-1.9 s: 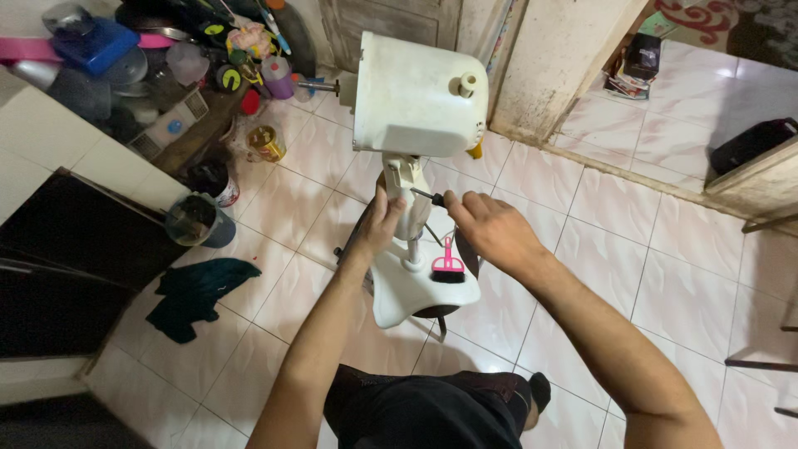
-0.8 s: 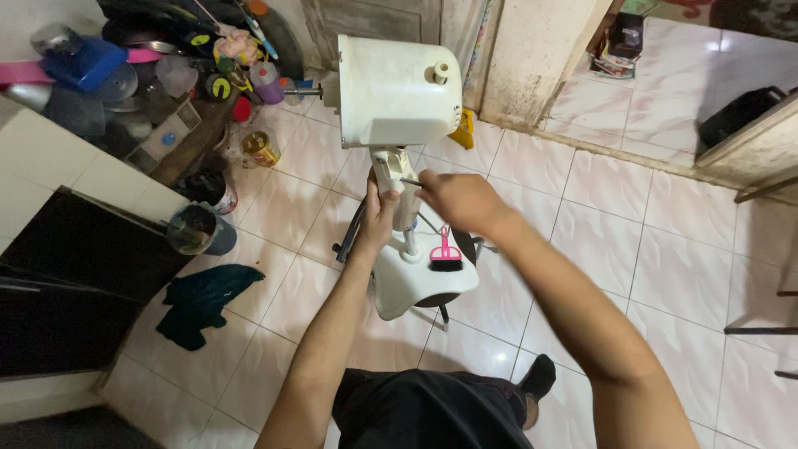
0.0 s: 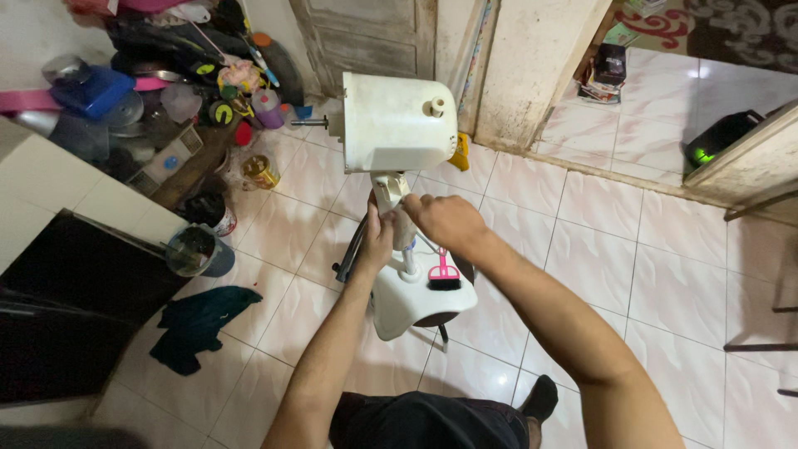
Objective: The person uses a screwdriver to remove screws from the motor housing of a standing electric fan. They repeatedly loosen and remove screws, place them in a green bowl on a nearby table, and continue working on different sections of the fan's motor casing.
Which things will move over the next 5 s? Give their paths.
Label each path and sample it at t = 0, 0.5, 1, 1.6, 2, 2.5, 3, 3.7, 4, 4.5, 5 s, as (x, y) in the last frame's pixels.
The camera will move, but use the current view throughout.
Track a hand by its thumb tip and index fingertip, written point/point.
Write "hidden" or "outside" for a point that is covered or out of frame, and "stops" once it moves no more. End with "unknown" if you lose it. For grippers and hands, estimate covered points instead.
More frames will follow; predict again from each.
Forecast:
black-handled screwdriver: (415, 205) (411, 201) (460, 243) (462, 236) (497, 237) (742, 319) outside outside outside outside outside
white standing fan: (391, 187) (391, 191) (396, 190) (410, 205) (406, 208) (373, 189) stops
left hand: (389, 213)/(380, 186) (394, 214)/(384, 187) (412, 208)/(374, 176) (416, 215)/(403, 177) (437, 219)/(399, 192) (610, 287)/(615, 257) outside outside outside outside outside
right hand: (414, 213)/(421, 207) (405, 203)/(404, 207) (461, 241)/(465, 258) (459, 239)/(456, 244) (494, 244)/(485, 229) (741, 330)/(744, 320) outside outside outside outside outside

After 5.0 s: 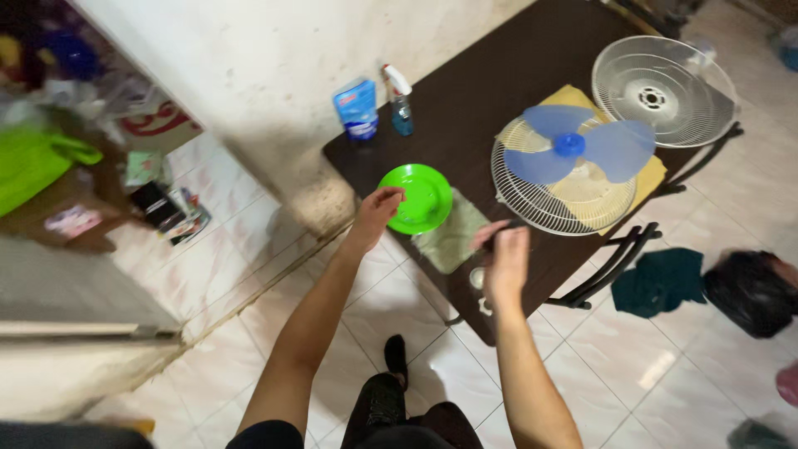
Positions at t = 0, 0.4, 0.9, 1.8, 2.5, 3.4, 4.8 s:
black-handled screwdriver: (509, 228) (419, 378) outside outside outside outside outside
left hand: (396, 198)/(401, 194) (333, 329)/(333, 323) outside outside outside outside outside
right hand: (506, 230)/(498, 231) (427, 384)/(421, 368) outside outside outside outside outside

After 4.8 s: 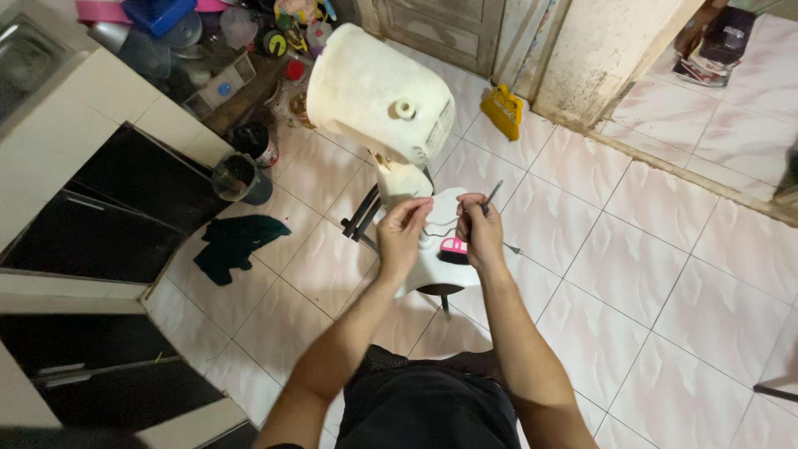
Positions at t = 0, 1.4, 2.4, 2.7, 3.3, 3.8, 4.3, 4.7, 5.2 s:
black-handled screwdriver: (485, 207) (502, 210) (527, 228) (495, 224) (445, 237) (429, 186) (424, 181) (430, 180) (428, 186)
small metal screw: (419, 205) (375, 192) (369, 175) (355, 173) hidden hidden hidden hidden hidden
left hand: (429, 208)/(430, 199) (395, 175)/(387, 171) (390, 163)/(371, 153) (385, 167)/(358, 139) (394, 169)/(369, 136) (402, 164)/(366, 139) (401, 167)/(366, 141) (406, 169)/(373, 143) (409, 176)/(383, 150)
right hand: (469, 200)/(463, 200) (494, 194)/(480, 189) (512, 210)/(501, 211) (479, 236)/(477, 223) (452, 243)/(453, 222) (428, 195)/(433, 183) (429, 191)/(429, 177) (435, 190)/(441, 177) (434, 198)/(443, 185)

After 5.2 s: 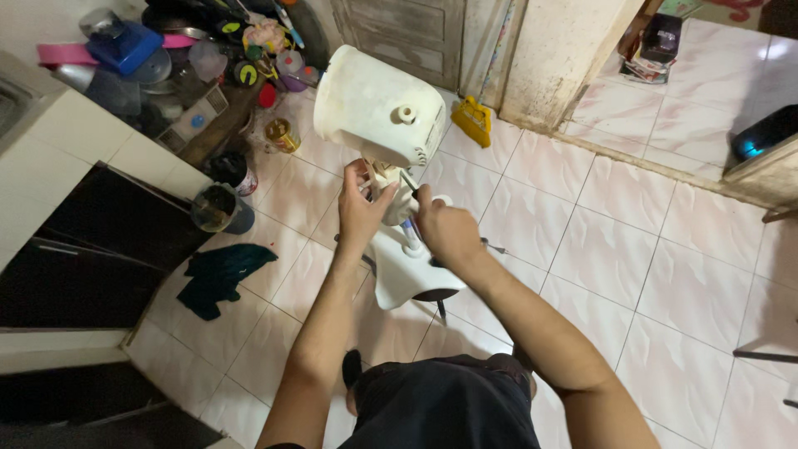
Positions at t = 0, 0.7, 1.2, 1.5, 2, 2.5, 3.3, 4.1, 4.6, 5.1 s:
right hand: (422, 203)/(429, 190) (430, 205)/(422, 186) (441, 178)/(434, 183) (431, 202)/(436, 190) (434, 206)/(436, 195) (424, 205)/(429, 193) (435, 190)/(432, 194) (433, 210)/(427, 192) (432, 199)/(432, 178) (428, 191)/(425, 169)

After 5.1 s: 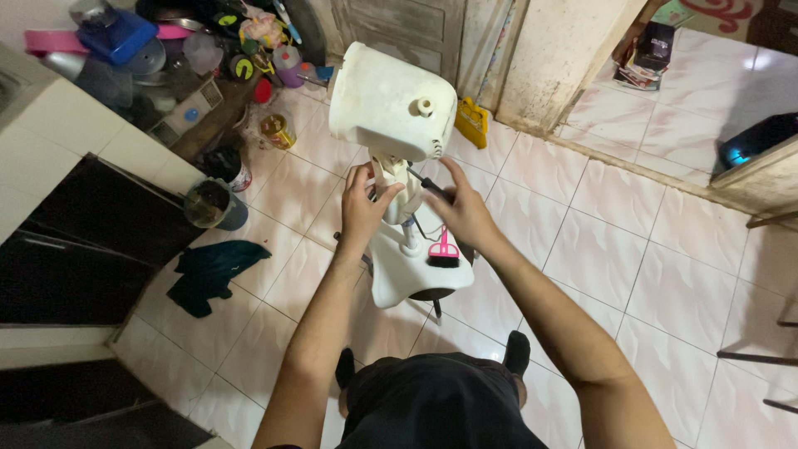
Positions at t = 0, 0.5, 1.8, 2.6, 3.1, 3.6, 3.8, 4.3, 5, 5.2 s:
left hand: (401, 187)/(381, 167) (400, 187)/(380, 166) (368, 178)/(304, 135) (350, 146)/(339, 98) (404, 184)/(379, 151) (405, 187)/(379, 155) stops
right hand: (434, 191)/(431, 169) (436, 187)/(427, 198) (428, 199)/(433, 182) (431, 198)/(433, 180) (426, 172)/(426, 176) (425, 166)/(426, 193) (420, 166)/(418, 182) (416, 161)/(420, 192) (425, 187)/(430, 185) (439, 169)/(424, 197)

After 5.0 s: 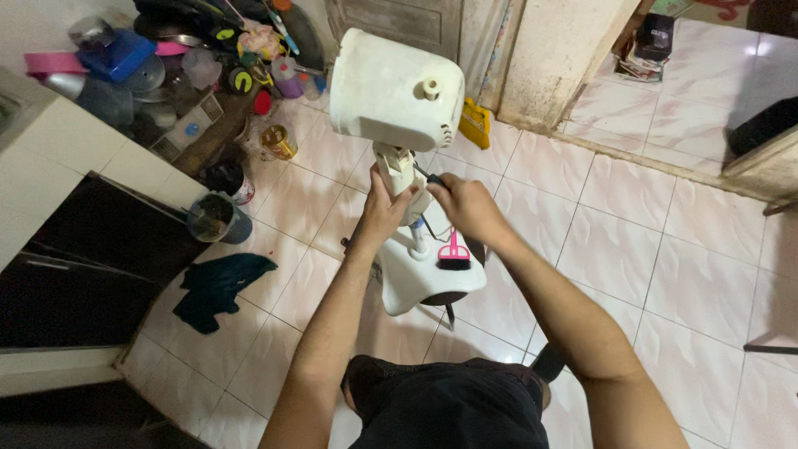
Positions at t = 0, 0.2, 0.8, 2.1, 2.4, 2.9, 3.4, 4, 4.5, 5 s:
black-handled screwdriver: (434, 180) (438, 184) (430, 179) (439, 205) (430, 201) (429, 199) (418, 191) (434, 209) (439, 205) (437, 203)
white standing fan: (398, 167) (397, 169) (394, 167) (398, 174) (397, 173) (398, 174) (407, 177) (413, 188) stops
left hand: (411, 188)/(387, 156) (413, 188)/(387, 156) (411, 188)/(385, 157) (412, 195)/(389, 161) (409, 197)/(388, 166) (409, 197)/(387, 168) (413, 202)/(391, 167) (419, 212)/(401, 176) stops
right hand: (431, 185)/(436, 184) (444, 167)/(430, 196) (434, 181)/(438, 202) (439, 213)/(441, 201) (429, 210)/(429, 199) (429, 208)/(428, 194) (422, 212)/(422, 194) (442, 216)/(445, 204) (448, 219)/(449, 206) (442, 223)/(444, 206)

